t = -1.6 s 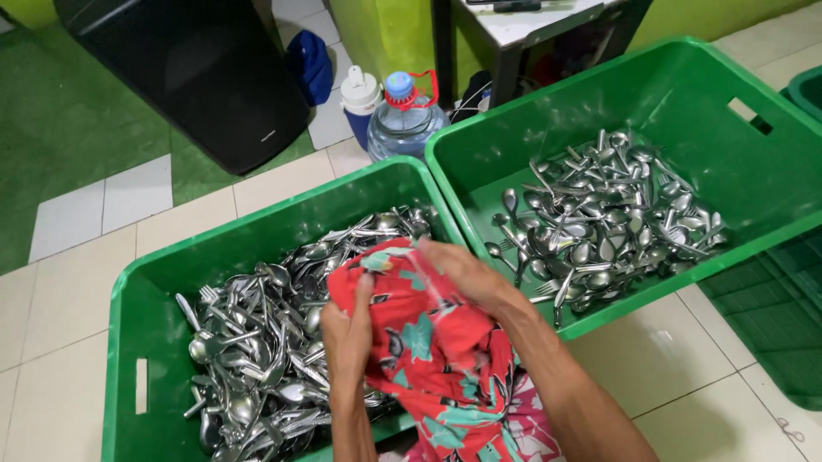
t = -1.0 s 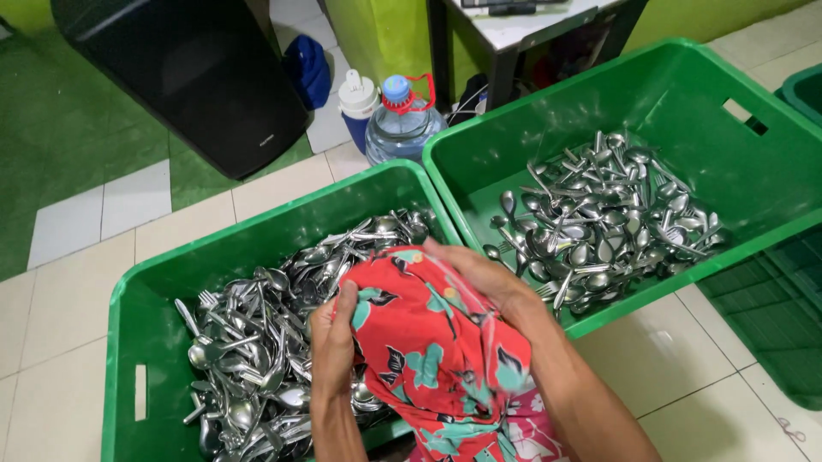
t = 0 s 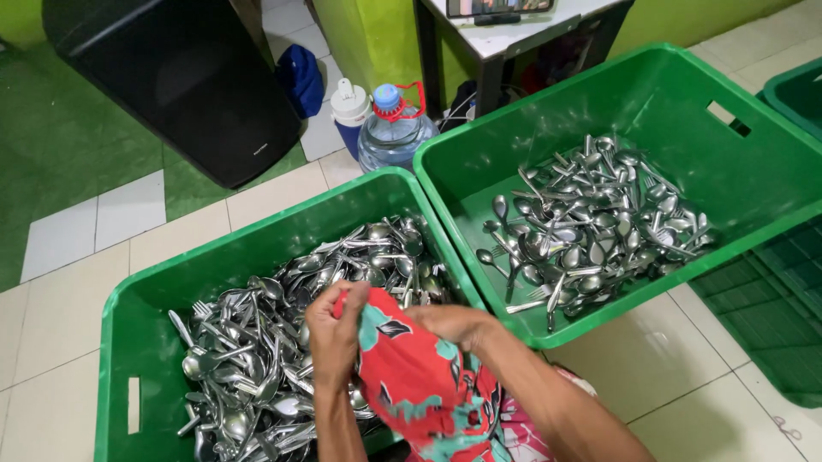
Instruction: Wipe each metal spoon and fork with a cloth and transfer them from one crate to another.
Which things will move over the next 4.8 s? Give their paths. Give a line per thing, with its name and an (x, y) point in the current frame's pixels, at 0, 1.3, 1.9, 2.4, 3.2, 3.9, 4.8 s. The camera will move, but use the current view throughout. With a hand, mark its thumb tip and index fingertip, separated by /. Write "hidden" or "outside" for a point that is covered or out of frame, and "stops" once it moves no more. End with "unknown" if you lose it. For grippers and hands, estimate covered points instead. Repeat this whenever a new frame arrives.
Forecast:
red floral cloth: (421, 372) (427, 355) (432, 362) (451, 363) (427, 367) (447, 354) (457, 362)
metal soup spoon: hidden hidden hidden hidden hidden (317, 265) (390, 265)
left hand: (367, 287)/(373, 299) (351, 289)/(361, 282) (369, 286)/(377, 287) (374, 286)/(372, 279) (302, 314)/(292, 339) (322, 278)/(326, 274) (387, 289)/(402, 308)
right hand: (405, 327)/(392, 326) (405, 295)/(415, 296) (408, 297)/(401, 295) (432, 283)/(432, 267) (389, 313)/(410, 258) (418, 241)/(419, 223) (412, 251)/(395, 224)

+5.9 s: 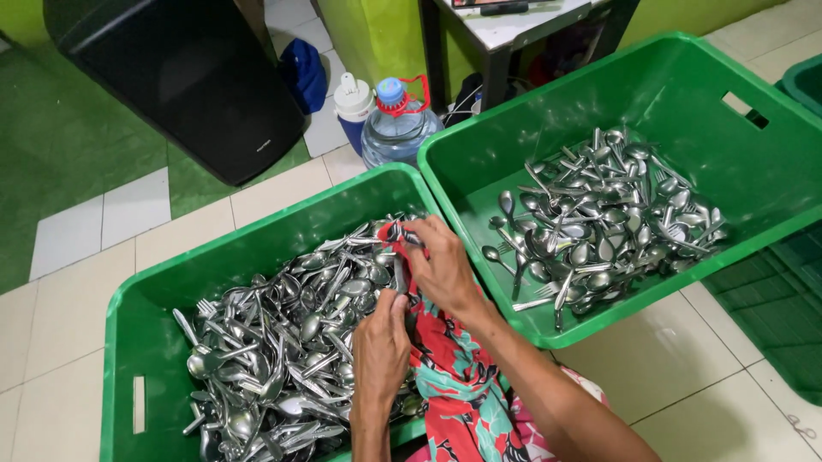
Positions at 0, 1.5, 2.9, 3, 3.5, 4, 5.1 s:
red floral cloth: (456, 370) (462, 367) (449, 382) (451, 380) (447, 365) (449, 371) (457, 389)
metal soup spoon: (399, 269) (427, 255) (362, 286) (372, 283) (389, 295) (381, 296) (362, 302)
left hand: (400, 301)/(401, 312) (453, 315)/(438, 311) (350, 301)/(367, 308) (356, 304)/(370, 315) (378, 309)/(388, 295) (324, 292)/(382, 264) (350, 293)/(357, 274)
right hand: (406, 248)/(395, 233) (434, 243)/(428, 237) (386, 267)/(380, 249) (394, 252)/(391, 239) (414, 234)/(421, 265) (410, 249)/(406, 237) (374, 290)/(377, 285)

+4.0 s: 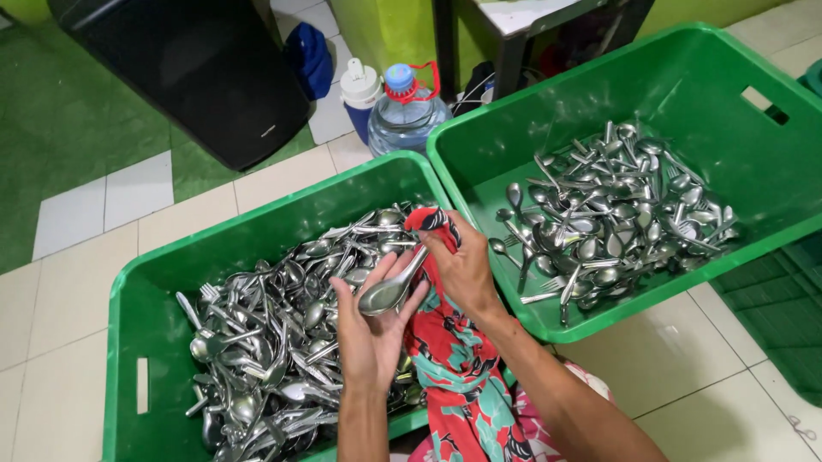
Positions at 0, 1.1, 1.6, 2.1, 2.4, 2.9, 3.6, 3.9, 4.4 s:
red floral cloth: (460, 362) (467, 380) (461, 367) (466, 384) (463, 391) (466, 390) (469, 388) (469, 391) (459, 382)
metal soup spoon: (393, 285) (373, 290) (368, 289) (304, 310) (353, 303) (362, 287) (342, 307) (332, 308) (326, 288)
left hand: (336, 279)/(394, 253) (362, 281)/(369, 262) (327, 286)/(355, 277) (251, 307)/(306, 277) (318, 270)/(371, 255) (338, 268)/(383, 244) (308, 278)/(332, 276) (292, 282)/(320, 275) (305, 274)/(346, 266)
right hand: (423, 238)/(420, 225) (386, 278)/(389, 273) (407, 257)/(412, 255) (396, 287)/(392, 288) (363, 315)/(358, 307) (362, 318)/(362, 315) (368, 340)/(354, 323) (378, 335)/(383, 327) (406, 266)/(399, 278)

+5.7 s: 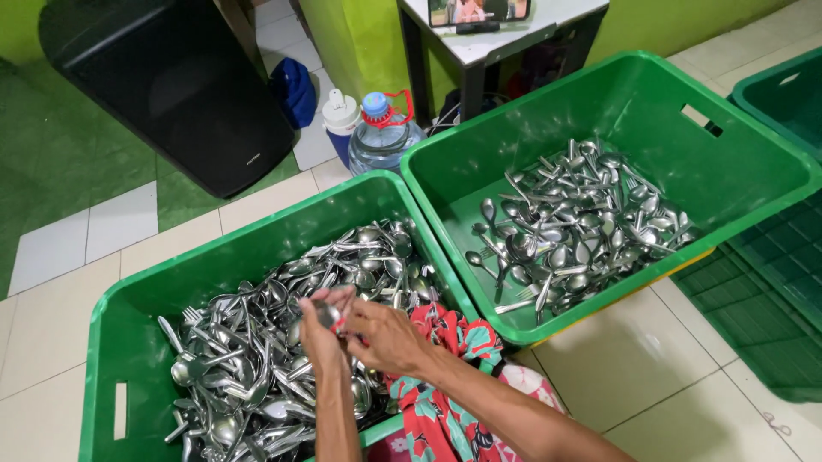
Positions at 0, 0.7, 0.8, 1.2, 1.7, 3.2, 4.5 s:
metal soup spoon: (330, 317) (329, 322) (306, 331) (449, 263) hidden hidden hidden
left hand: (300, 301)/(326, 291) (294, 302)/(313, 299) (275, 317)/(290, 309) (381, 252)/(389, 239) (341, 305)/(348, 295) (332, 284)/(351, 286) (359, 313)/(366, 308)
right hand: (350, 335)/(339, 333) (350, 341)/(371, 359) (352, 337)/(381, 358) (371, 363)/(381, 367) (360, 351)/(372, 352) (350, 284)/(341, 278) (364, 276)/(360, 270)

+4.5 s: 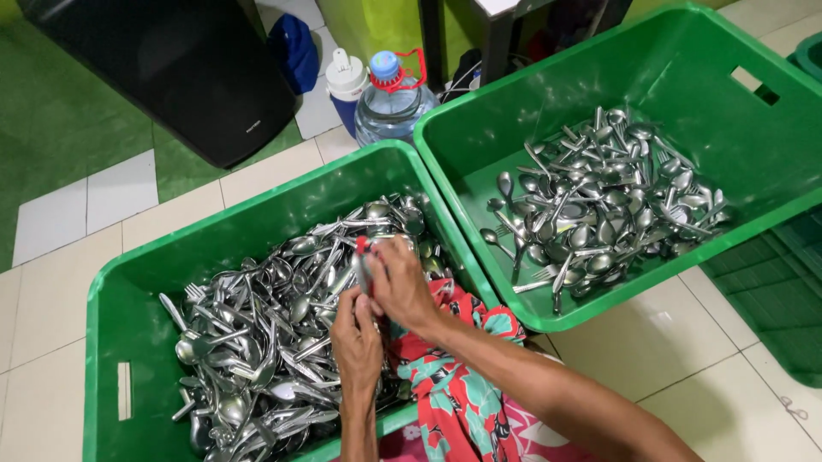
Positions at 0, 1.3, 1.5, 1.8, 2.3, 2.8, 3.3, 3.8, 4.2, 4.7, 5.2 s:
metal soup spoon: (363, 273) (387, 243) (391, 238) (375, 243) (311, 274) (359, 270) (332, 279) (304, 290) (325, 286) (354, 280) (333, 266)
left hand: (366, 300)/(374, 295) (390, 301)/(396, 305) (395, 297)/(390, 301) (345, 291)/(353, 278) (281, 259)/(312, 242) (342, 252)/(375, 239) (306, 263)/(334, 251) (282, 268)/(293, 264) (349, 261)/(349, 270) (326, 263)/(326, 273) (340, 261)/(329, 259)
right hand: (371, 261)/(367, 254) (388, 251)/(380, 257) (391, 248)/(383, 255) (374, 259)/(368, 268) (375, 271)/(367, 293) (360, 279)/(359, 271) (349, 305)/(345, 303) (376, 315)/(368, 318) (363, 279)/(354, 260) (399, 247)/(407, 241) (363, 280)/(364, 262)

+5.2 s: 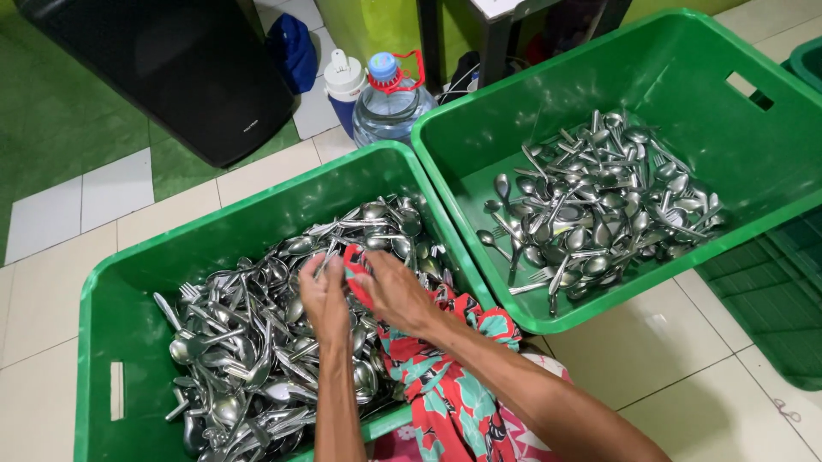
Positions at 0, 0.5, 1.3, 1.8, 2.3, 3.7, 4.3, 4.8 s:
red floral cloth: (446, 372) (445, 377) (441, 382) (438, 383) (444, 378) (442, 338) (440, 366) (436, 380)
metal soup spoon: (326, 263) (304, 294) (370, 276) (340, 297) (293, 295) hidden hidden hidden
metal spoon: hidden hidden hidden hidden hidden hidden (323, 257) (346, 284)
left hand: (333, 258)/(323, 256) (269, 273)/(272, 264) (349, 257)/(368, 243) (306, 262)/(338, 244) (249, 273)/(282, 265) (326, 247)/(329, 240) (325, 261)/(329, 261) (346, 300)/(359, 308)
right hand: (356, 277)/(357, 259) (361, 318)/(360, 310) (365, 279)/(358, 269) (375, 280)/(368, 279) (348, 331)/(363, 343) (359, 353)/(376, 354) (355, 324)/(362, 322) (361, 271)/(358, 265)

